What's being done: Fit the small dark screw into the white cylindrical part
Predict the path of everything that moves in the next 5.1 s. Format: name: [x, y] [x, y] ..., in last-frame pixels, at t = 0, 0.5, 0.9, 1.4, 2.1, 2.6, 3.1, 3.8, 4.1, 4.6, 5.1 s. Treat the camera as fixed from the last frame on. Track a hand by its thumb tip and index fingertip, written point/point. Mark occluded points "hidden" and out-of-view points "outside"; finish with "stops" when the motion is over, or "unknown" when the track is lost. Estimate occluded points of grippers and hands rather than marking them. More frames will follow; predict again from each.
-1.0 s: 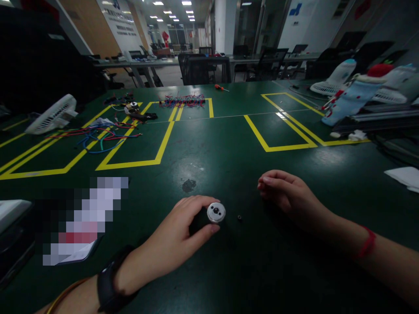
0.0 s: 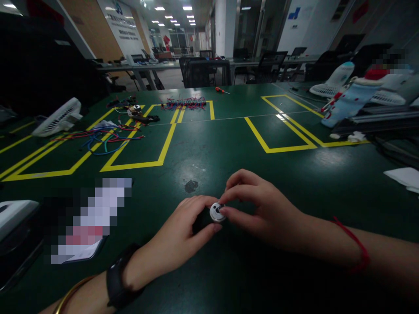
small dark screw: [219, 208] [219, 210] [219, 210] [219, 210] [218, 208] [241, 217] [243, 217] [242, 217] [235, 208] [219, 207] [219, 210]
right hand: [226, 213]/[221, 206] [246, 194]/[243, 198] [263, 189]/[260, 197] [262, 190]/[260, 199] [223, 213]/[218, 209] [248, 220]/[243, 218] [262, 187]/[258, 188] [247, 223]/[241, 218] [239, 213]/[233, 208] [222, 213]/[217, 208] [253, 189]/[246, 190]

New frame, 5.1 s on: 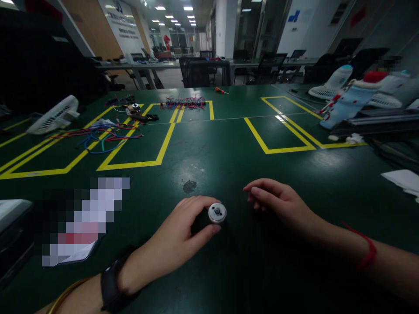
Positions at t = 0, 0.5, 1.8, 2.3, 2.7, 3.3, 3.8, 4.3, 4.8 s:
small dark screw: [217, 211] [217, 211] [236, 211] [242, 217] [242, 217] [240, 218] [217, 208] stops
right hand: [252, 190]/[245, 191] [260, 187]/[255, 192] [241, 214]/[238, 212] [251, 209]/[248, 205] [265, 180]/[264, 182] [247, 223]/[240, 217] [221, 213]/[218, 209] [248, 198]/[246, 201] [262, 188]/[260, 193]

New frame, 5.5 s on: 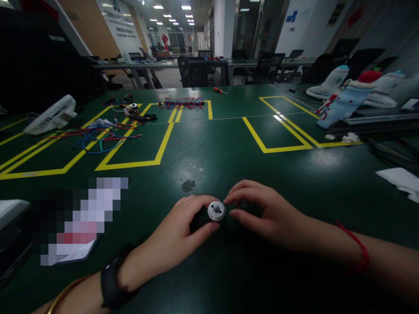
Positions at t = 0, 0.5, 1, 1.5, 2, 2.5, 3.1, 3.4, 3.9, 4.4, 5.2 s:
small dark screw: [217, 208] [234, 199] [239, 215] [239, 215] [238, 216] [216, 209] [217, 210] [217, 210] [217, 210] [230, 200] [241, 215]
right hand: [234, 215]/[225, 207] [237, 206]/[234, 203] [244, 217]/[239, 212] [261, 183]/[258, 184] [244, 220]/[238, 215] [219, 214]/[214, 209] [262, 186]/[259, 192] [262, 185]/[260, 191] [240, 215]/[234, 210] [233, 207]/[230, 203] [258, 190]/[252, 188]

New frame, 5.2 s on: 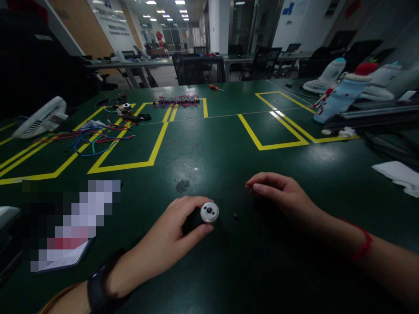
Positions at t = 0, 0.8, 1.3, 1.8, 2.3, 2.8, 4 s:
small dark screw: [235, 215] [229, 211] [209, 209] stops
right hand: [252, 189]/[247, 187] [234, 216]/[228, 211] [215, 217]/[209, 210] [253, 190]/[253, 198] [248, 196]/[250, 204] [220, 215]/[212, 206] [247, 213]/[240, 207]

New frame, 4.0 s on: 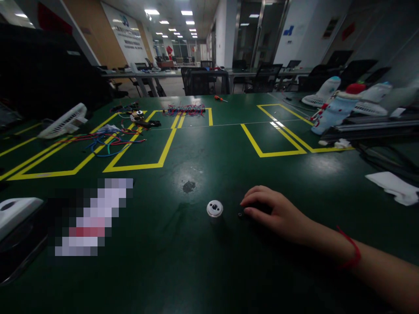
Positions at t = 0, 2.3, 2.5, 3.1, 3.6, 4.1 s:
small dark screw: [240, 214] [219, 204] [213, 205] [216, 208] [216, 208] [213, 208]
right hand: [249, 212]/[242, 207] [225, 209]/[218, 205] [217, 209]/[211, 207] [257, 188]/[256, 191] [244, 211]/[241, 213] [215, 211]/[212, 209]

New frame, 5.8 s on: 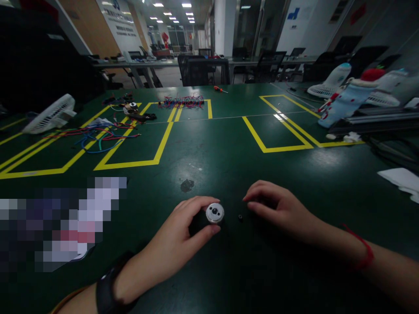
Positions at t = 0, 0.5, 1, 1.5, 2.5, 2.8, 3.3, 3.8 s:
small dark screw: [240, 217] [230, 207] [215, 211] [215, 210] [215, 210] [213, 208] [241, 218] [242, 217]
right hand: [251, 205]/[246, 203] [236, 213]/[229, 207] [222, 214]/[224, 213] [251, 202]/[253, 210] [227, 221]/[217, 209] [217, 214]/[214, 211] [247, 224]/[242, 221] [250, 216]/[244, 206]

